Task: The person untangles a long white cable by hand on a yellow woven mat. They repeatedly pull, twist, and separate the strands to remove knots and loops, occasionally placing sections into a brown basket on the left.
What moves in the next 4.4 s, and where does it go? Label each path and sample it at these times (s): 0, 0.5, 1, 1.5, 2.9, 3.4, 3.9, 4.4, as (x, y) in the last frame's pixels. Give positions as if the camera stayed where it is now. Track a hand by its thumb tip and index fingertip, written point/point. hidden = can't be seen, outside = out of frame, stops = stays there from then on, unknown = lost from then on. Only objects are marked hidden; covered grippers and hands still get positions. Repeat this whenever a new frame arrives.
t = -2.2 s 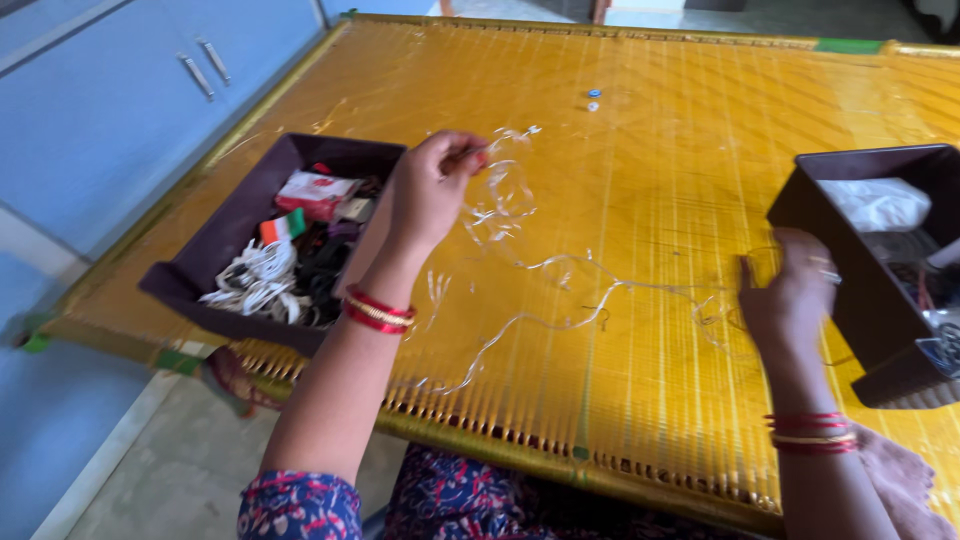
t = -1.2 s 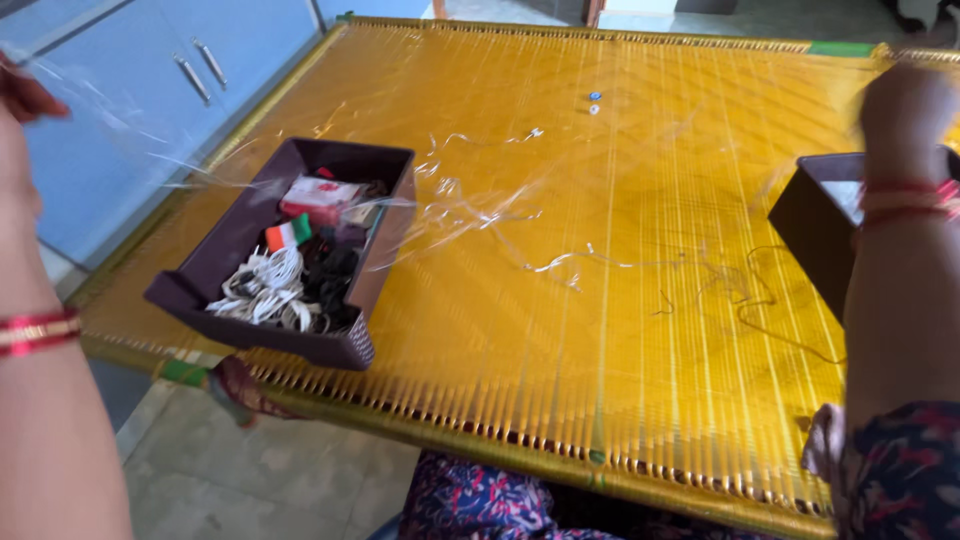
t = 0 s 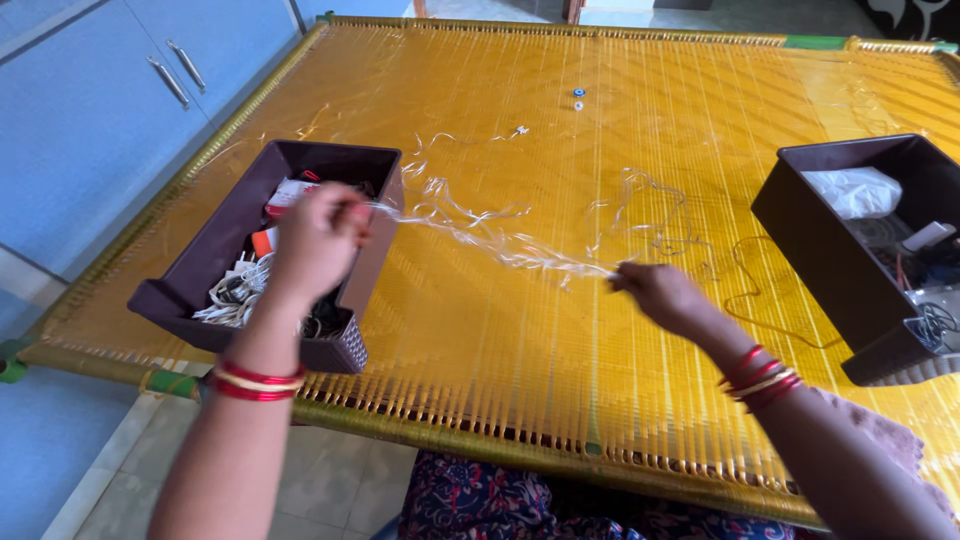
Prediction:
long white string: (487, 240) (515, 236) (517, 257) (522, 317) (554, 236) (549, 228) (555, 227) (618, 226)
left hand: (365, 206)/(366, 206) (292, 245)/(293, 243) (255, 301)/(262, 300) (437, 313)/(445, 317) (556, 252)/(570, 269) (534, 195)/(544, 186) (547, 237)/(560, 202) (600, 289)/(638, 281)
right hand: (618, 284)/(615, 280) (739, 222)/(759, 225) (760, 202)/(782, 212) (736, 221)/(707, 185) (635, 239)/(624, 233) (587, 295)/(578, 293) (591, 306)/(583, 304) (666, 244)/(664, 245)

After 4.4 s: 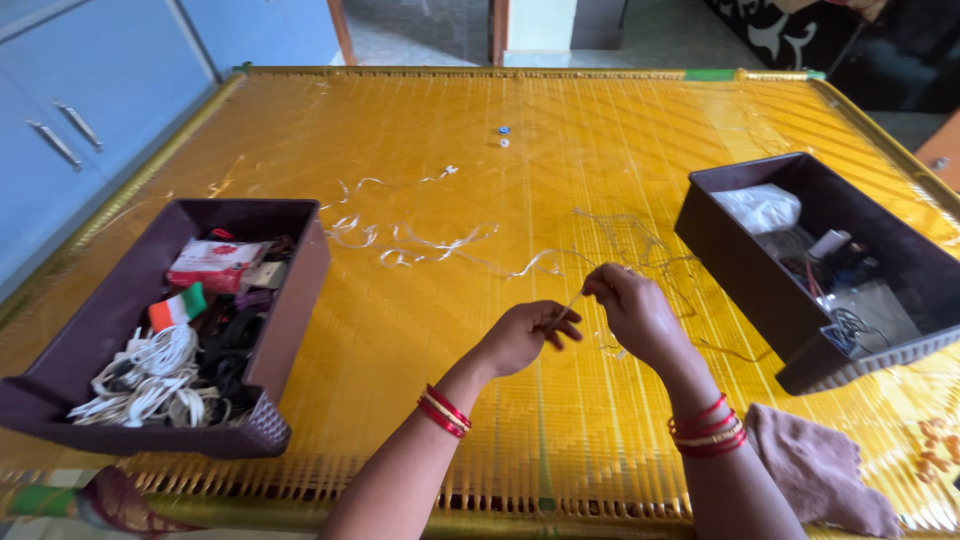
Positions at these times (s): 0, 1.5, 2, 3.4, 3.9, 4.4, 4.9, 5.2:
long white string: (547, 270) (480, 262) (517, 273) (527, 278) (475, 284) (567, 288) (476, 277) (490, 282)
left hand: (539, 334)/(574, 322) (430, 253)/(438, 264) (503, 279)/(519, 292) (507, 291)/(508, 298) (433, 251)/(442, 248) (574, 347)/(579, 368) (429, 258)/(438, 256) (472, 266)/(484, 262)
right hand: (595, 285)/(593, 286) (681, 288)/(681, 267) (531, 309)/(521, 303) (571, 289)/(572, 298) (542, 337)/(541, 338) (631, 263)/(628, 271) (540, 327)/(538, 324) (522, 333)/(533, 334)

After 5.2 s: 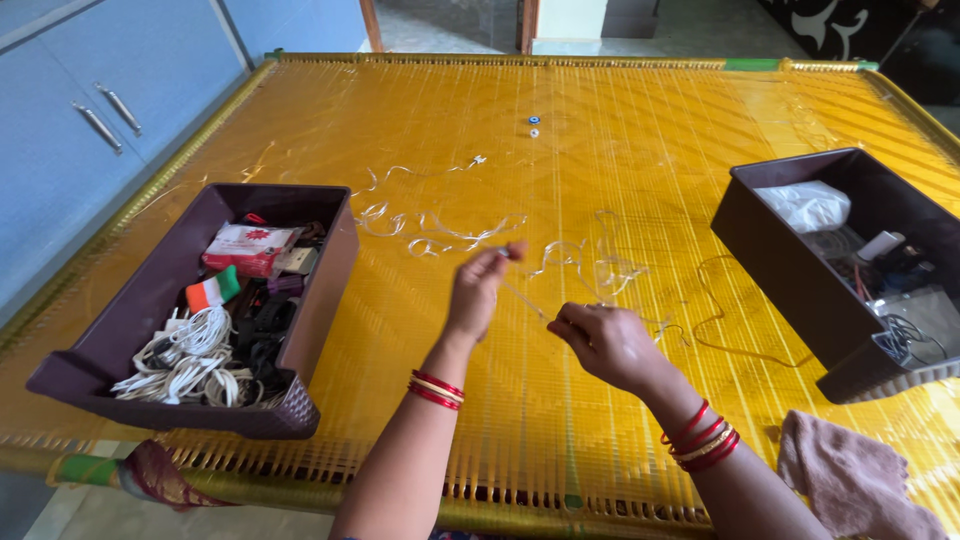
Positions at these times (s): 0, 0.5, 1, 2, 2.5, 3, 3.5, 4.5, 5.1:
long white string: (525, 273) (583, 280) (517, 272) (503, 253) (484, 187) (512, 240) (507, 261) (568, 265) (508, 246)
left hand: (506, 256)/(518, 252) (567, 310)/(565, 333) (484, 252)/(492, 258) (429, 227)/(433, 244) (394, 224)/(399, 248) (491, 251)/(496, 276) (475, 243)/(478, 267) (604, 330)/(615, 355) (465, 244)/(465, 247)
right hand: (556, 326)/(567, 328) (659, 262)/(660, 270) (563, 319)/(564, 316) (579, 295)/(577, 298) (729, 43)/(723, 34) (593, 253)/(587, 222) (580, 301)/(570, 308) (652, 285)/(649, 291) (623, 301)/(615, 306)

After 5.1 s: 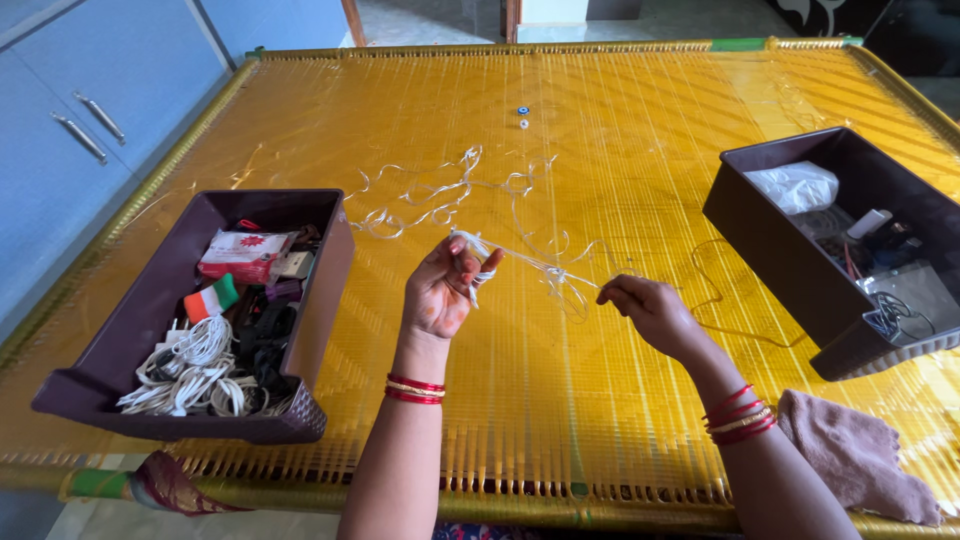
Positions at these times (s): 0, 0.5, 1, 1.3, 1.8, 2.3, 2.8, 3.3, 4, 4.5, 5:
long white string: (495, 247) (549, 279) (521, 254) (554, 273) (536, 266) (564, 296) (528, 273) (492, 239) (543, 272) (520, 258) (566, 281)
left hand: (451, 249)/(452, 252) (551, 290)/(560, 299) (501, 265)/(510, 277) (552, 297)/(554, 319) (500, 273)/(508, 290) (555, 308)/(554, 331) (515, 279)/(521, 293) (425, 244)/(430, 248) (533, 277)/(542, 291) (524, 262)/(542, 257) (594, 324)/(610, 346)
right hand: (611, 295)/(605, 300) (587, 308)/(583, 314) (659, 263)/(638, 267) (641, 270)/(621, 279) (678, 257)/(661, 257) (599, 305)/(591, 308) (664, 267)/(662, 268) (713, 276)/(716, 281) (590, 289)/(584, 291) (547, 337)/(552, 329) (617, 292)/(622, 289)

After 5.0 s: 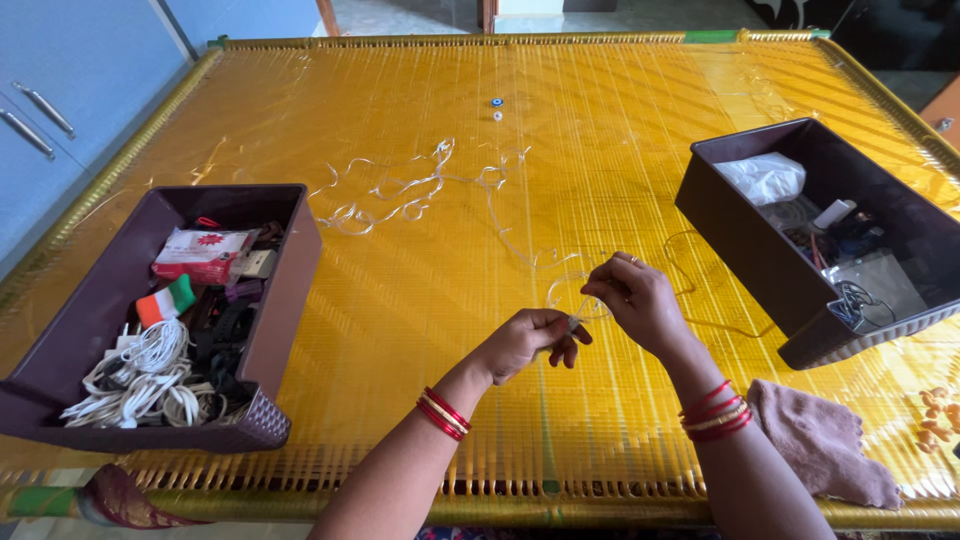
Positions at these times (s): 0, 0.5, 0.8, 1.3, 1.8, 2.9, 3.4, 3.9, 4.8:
long white string: (540, 278) (492, 268) (476, 261) (538, 279) (476, 251) (510, 267) (490, 260) (541, 285) (406, 254)
left hand: (569, 320)/(585, 342) (473, 258)/(498, 248) (474, 257)/(486, 241) (570, 332)/(576, 352) (440, 248)/(461, 251) (499, 271)/(522, 276) (493, 266)/(513, 263) (541, 291)/(560, 309) (336, 245)/(351, 235)
right hand: (591, 288)/(596, 284) (540, 319)/(539, 317) (526, 340)/(533, 334) (603, 272)/(604, 281) (559, 302)/(557, 302) (569, 294)/(565, 296) (542, 324)/(546, 320) (574, 284)/(578, 284) (561, 308)/(560, 316)

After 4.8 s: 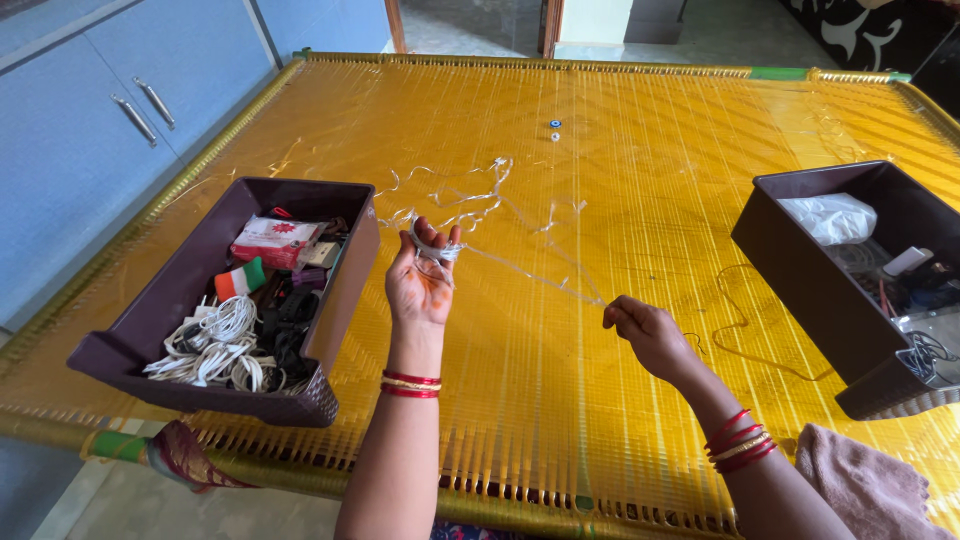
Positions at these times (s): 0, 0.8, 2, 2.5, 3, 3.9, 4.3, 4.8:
long white string: (465, 247) (593, 272) (576, 278) (522, 255) (510, 263) (561, 279) (525, 266) (552, 295)
left hand: (402, 233)/(417, 225) (630, 349)/(630, 376) (614, 314)/(628, 342) (492, 244)/(515, 250) (494, 250)/(515, 237) (564, 276)/(588, 290) (503, 248)/(530, 242) (616, 324)/(623, 346)
right hand: (609, 317)/(608, 325) (696, 268)/(690, 274) (630, 305)/(630, 306) (621, 303)/(618, 308) (596, 354)/(591, 352) (606, 315)/(603, 323) (579, 345)/(576, 342) (624, 310)/(628, 312)

